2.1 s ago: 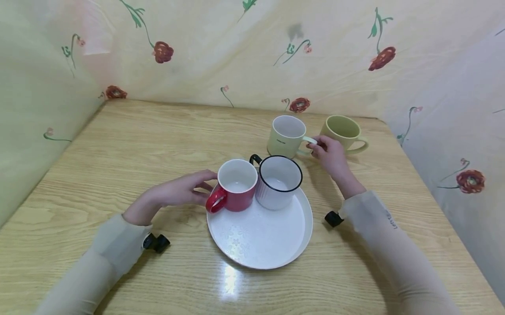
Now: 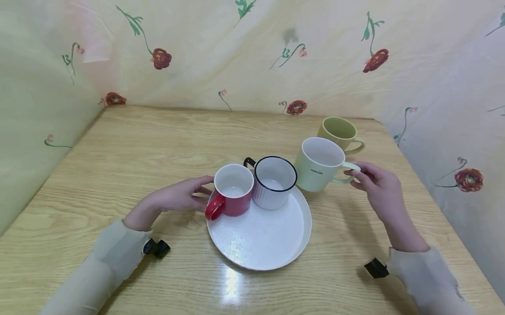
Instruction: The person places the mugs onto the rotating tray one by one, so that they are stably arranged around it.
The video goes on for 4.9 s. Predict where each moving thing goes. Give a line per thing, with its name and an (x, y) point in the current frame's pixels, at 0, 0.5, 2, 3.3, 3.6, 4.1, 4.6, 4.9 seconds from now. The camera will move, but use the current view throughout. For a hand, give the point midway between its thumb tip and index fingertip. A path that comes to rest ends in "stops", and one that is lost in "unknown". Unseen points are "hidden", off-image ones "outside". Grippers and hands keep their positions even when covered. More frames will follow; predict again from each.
pale green mug: (320, 164) (327, 169) (300, 201) (288, 214) (289, 212) stops
right hand: (357, 168) (366, 174) (345, 199) (330, 203) (328, 201) (324, 193) (316, 182) (311, 176)

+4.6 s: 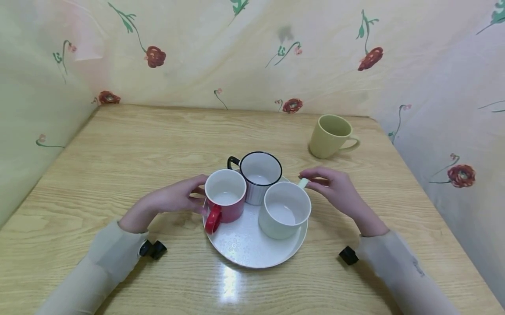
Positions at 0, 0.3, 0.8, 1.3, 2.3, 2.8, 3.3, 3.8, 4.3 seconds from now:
pale green mug: (285, 209) (288, 208) (291, 205) (291, 204) (290, 202) (288, 197) (285, 190) (280, 186) (278, 183)
red mug with white interior: (226, 195) (226, 195) (226, 195) (226, 195) (224, 200) (224, 205) (224, 212) (226, 219) (229, 224)
white mug with black rim: (260, 177) (260, 177) (260, 177) (260, 177) (256, 177) (251, 177) (244, 178) (238, 178) (235, 180)
right hand: (312, 180) (308, 174) (300, 164) (293, 162) (338, 144) (373, 131) (370, 136) stops

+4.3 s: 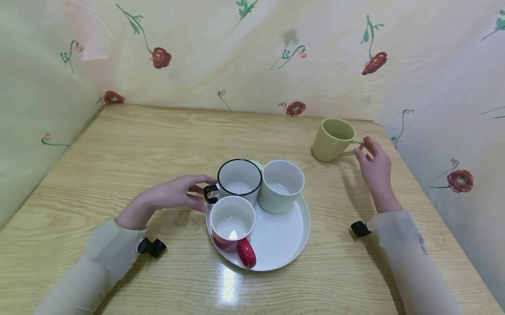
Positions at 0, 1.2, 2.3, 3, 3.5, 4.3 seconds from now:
olive green mug: (335, 140) (333, 141) (334, 144) (331, 167) (329, 175) (323, 188)
right hand: (371, 141) (361, 152) (362, 156) (366, 175) (364, 184) (364, 195)

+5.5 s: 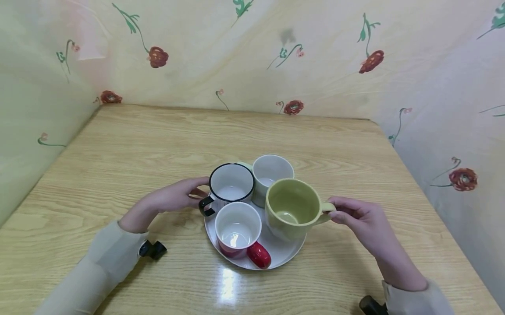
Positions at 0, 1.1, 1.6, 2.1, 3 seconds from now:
olive green mug: (293, 208) (285, 215) (288, 215) (287, 215) (284, 217)
right hand: (335, 209) (323, 205) (319, 199) (315, 196) (308, 185)

